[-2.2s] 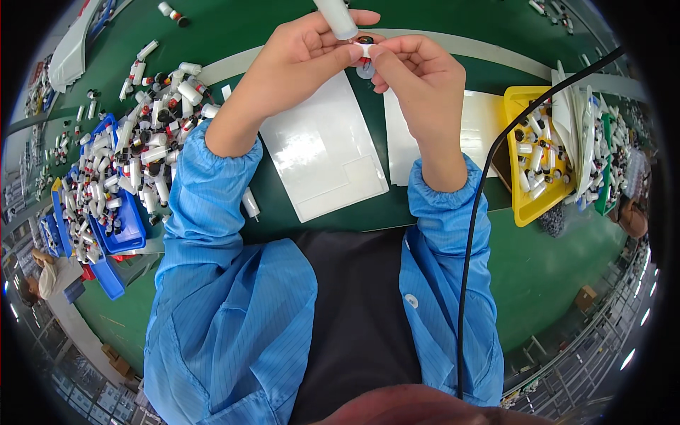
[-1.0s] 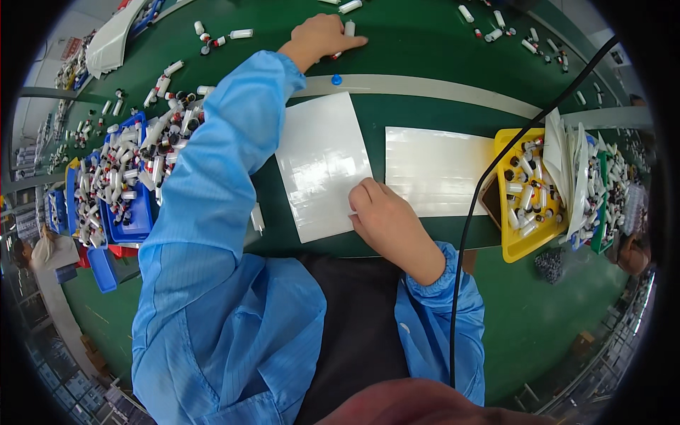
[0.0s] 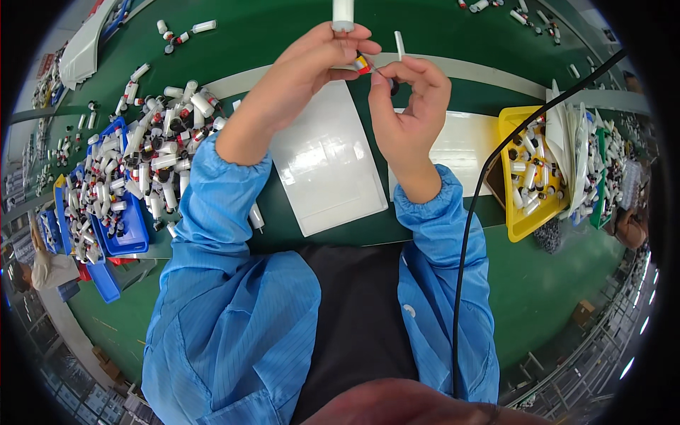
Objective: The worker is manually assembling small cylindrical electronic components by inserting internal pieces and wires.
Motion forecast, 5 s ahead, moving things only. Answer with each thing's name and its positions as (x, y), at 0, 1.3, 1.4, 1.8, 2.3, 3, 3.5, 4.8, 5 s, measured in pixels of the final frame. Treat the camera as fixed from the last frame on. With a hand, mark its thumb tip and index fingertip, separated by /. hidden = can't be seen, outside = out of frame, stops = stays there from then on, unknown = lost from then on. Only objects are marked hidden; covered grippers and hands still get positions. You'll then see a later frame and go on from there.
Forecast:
white cylindrical wired component: (343, 16) (371, 41) (372, 38) (400, 50) hidden hidden hidden hidden hidden
white cylindrical wired component: hidden hidden hidden hidden hidden outside outside (344, 25) (336, 18)
small white adhesive strip: (399, 44) (364, 73) (364, 72) (367, 75) hidden hidden hidden hidden hidden
small white adhesive strip: hidden hidden hidden hidden hidden hidden (364, 188) (403, 54) (396, 53)
left hand: (344, 39)/(366, 32) (365, 84)/(385, 44) (367, 84)/(385, 44) (363, 75)/(379, 47) (343, 36)/(347, 2) (264, 1)/outside outside (366, 59)/(373, 35) (369, 50)/(375, 22)
right hand: (375, 79)/(403, 59) (380, 69)/(378, 61) (380, 70)/(378, 62) (380, 73)/(377, 53) (392, 68)/(379, 64) (376, 195)/(367, 187) (371, 196)/(363, 183) (390, 79)/(413, 64) (385, 79)/(410, 64)

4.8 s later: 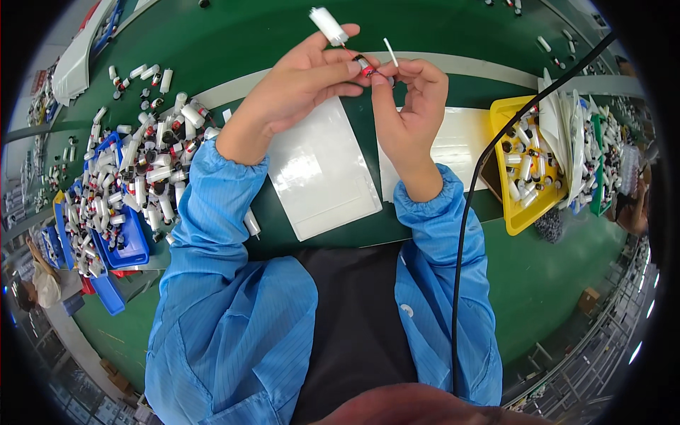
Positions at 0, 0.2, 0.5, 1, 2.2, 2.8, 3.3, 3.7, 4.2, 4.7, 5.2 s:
white cylindrical wired component: (329, 28) (320, 21) (330, 19) (339, 27) (400, 60) (336, 45) (336, 45) (281, 34) (261, 34) (215, 38) (215, 38)
white cylindrical wired component: hidden hidden hidden hidden hidden hidden hidden hidden outside (291, 12) (332, 30)
small white adhesive strip: (390, 52) (383, 52) (382, 51) (372, 62) (361, 75) (326, 61) (303, 52) hidden hidden hidden hidden
small white adhesive strip: hidden hidden hidden hidden hidden hidden hidden hidden (371, 197) (362, 31) (377, 43)
left hand: (351, 60)/(357, 35) (353, 51)/(358, 22) (358, 64)/(359, 24) (354, 67)/(357, 23) (368, 82)/(385, 40) (270, 18)/outside (243, 26)/(229, 18) (260, 43)/(250, 41) outside (281, 10)/(315, 19) (346, 59)/(357, 39)
right hand: (376, 79)/(399, 63) (371, 79)/(395, 62) (371, 79)/(393, 64) (383, 75)/(386, 66) (375, 82)/(377, 70) (392, 102)/(394, 111) (377, 192)/(369, 182) (374, 193)/(370, 188) (380, 194)/(382, 188) (329, 98)/(359, 52) (359, 86)/(380, 58)

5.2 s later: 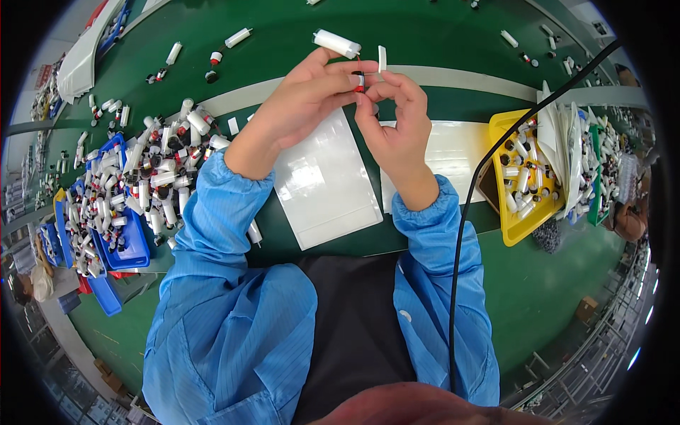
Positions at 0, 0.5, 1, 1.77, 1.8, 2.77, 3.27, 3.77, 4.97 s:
white cylindrical wired component: (338, 45) (329, 45) (336, 51) (346, 61) (347, 60) (330, 85) hidden hidden hidden
small white adhesive strip: (381, 58) (387, 71) (382, 85) (361, 93) (361, 93) hidden hidden hidden hidden
left hand: (351, 73)/(362, 54) (355, 88)/(359, 51) (355, 95)/(364, 58) (358, 100)/(370, 62) (358, 101)/(371, 64) (310, 67)/(315, 25) (262, 10)/(250, 6) unknown
right hand: (362, 100)/(384, 74) (384, 93)/(401, 80) (398, 90)/(396, 85) (375, 91)/(376, 87) (374, 91)/(376, 87) (368, 97)/(375, 80) (368, 131)/(363, 124) (313, 238)/(307, 230) (326, 252)/(322, 239)

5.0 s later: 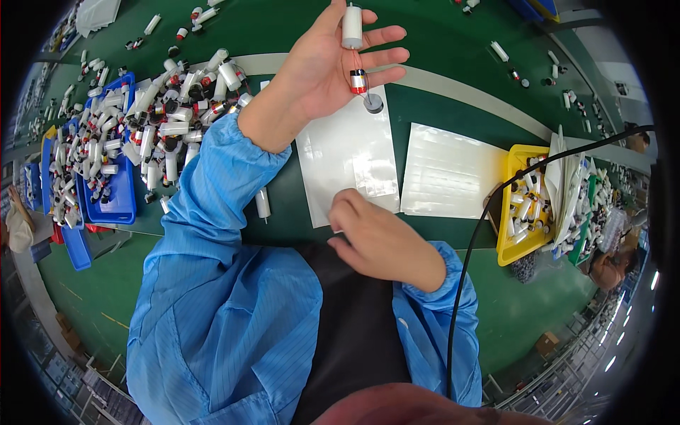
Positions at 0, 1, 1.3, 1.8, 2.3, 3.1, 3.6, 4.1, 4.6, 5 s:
white cylindrical wired component: (352, 30) (408, 33) (395, 27) (403, 34) (378, 31) (387, 43) (398, 86) outside hidden hidden
white cylindrical wired component: hidden hidden hidden hidden hidden hidden hidden hidden outside (375, 32)
small white adhesive strip: hidden (436, 69) (446, 67) (455, 69) (444, 78) (408, 80) hidden hidden hidden hidden
small white adhesive strip: hidden hidden hidden hidden hidden hidden hidden hidden (327, 228) (421, 70)
left hand: outside/(371, 19) (401, 83)/(412, 52) (402, 80)/(413, 44) (402, 84)/(417, 45) (402, 75)/(413, 41) (402, 86)/(418, 55) (398, 62)/(404, 28) outside outside (357, 8)/(394, 36)
right hand: (339, 240)/(339, 225) (403, 98)/(429, 81) (405, 98)/(442, 81) (414, 96)/(453, 83) (434, 93)/(456, 82) (421, 88)/(424, 83) (419, 89)/(410, 81) (335, 223)/(328, 210) (336, 230)/(335, 216) (386, 106)/(422, 87)

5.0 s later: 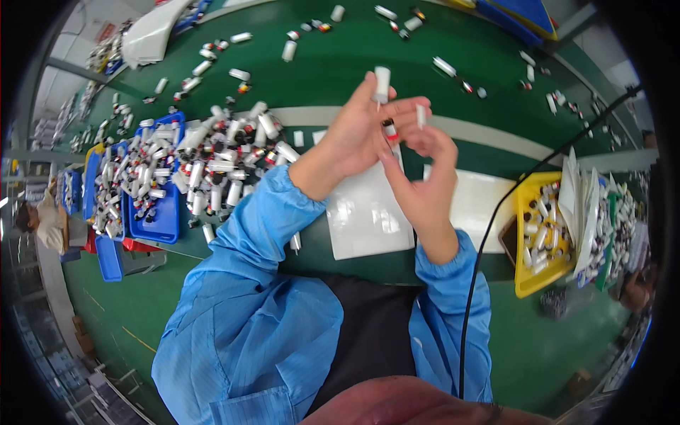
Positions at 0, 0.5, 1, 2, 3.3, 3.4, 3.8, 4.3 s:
white cylindrical wired component: (381, 86) (403, 86) (401, 91) (389, 125) hidden hidden hidden hidden
small white adhesive strip: (421, 116) (439, 114) (442, 123) hidden hidden hidden hidden hidden
left hand: (366, 66)/(398, 88) (411, 123)/(426, 105) (412, 120)/(420, 99) (409, 142)/(425, 123) unknown
right hand: (395, 150)/(423, 131) (422, 142)/(439, 120) (440, 138)/(449, 125) (421, 142)/(431, 129) (368, 252)/(361, 237) (367, 253)/(359, 238) (362, 255)/(359, 246) (369, 264)/(374, 255)

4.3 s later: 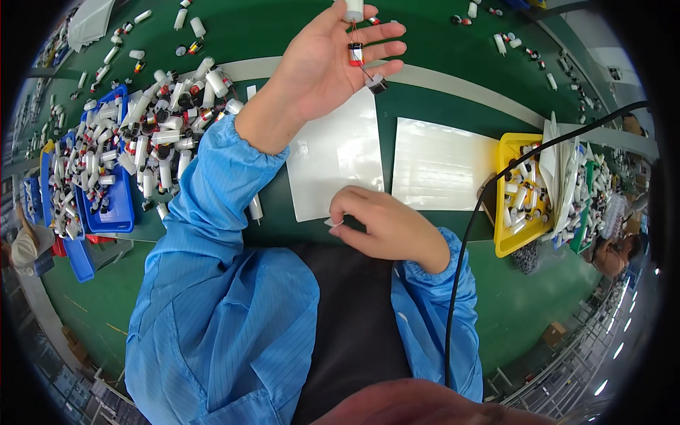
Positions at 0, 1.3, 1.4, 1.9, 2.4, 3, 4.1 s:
white cylindrical wired component: (354, 12) (385, 36) (386, 38) (375, 41) (403, 67) (291, 3) hidden
small white adhesive strip: (333, 222) (415, 82) (409, 80) (400, 77) (408, 77) hidden hidden
left hand: (343, 3)/(380, 13) (400, 71)/(413, 45) (401, 73)/(414, 47) (398, 83)/(414, 55) (408, 73)/(414, 34) (251, 6)/outside (350, 22)/(383, 44)
right hand: (342, 232)/(348, 221) (433, 93)/(430, 82) (429, 89)/(423, 80) (412, 79)/(412, 74) (421, 74)/(418, 69) (344, 215)/(340, 207) (370, 109)/(402, 80)

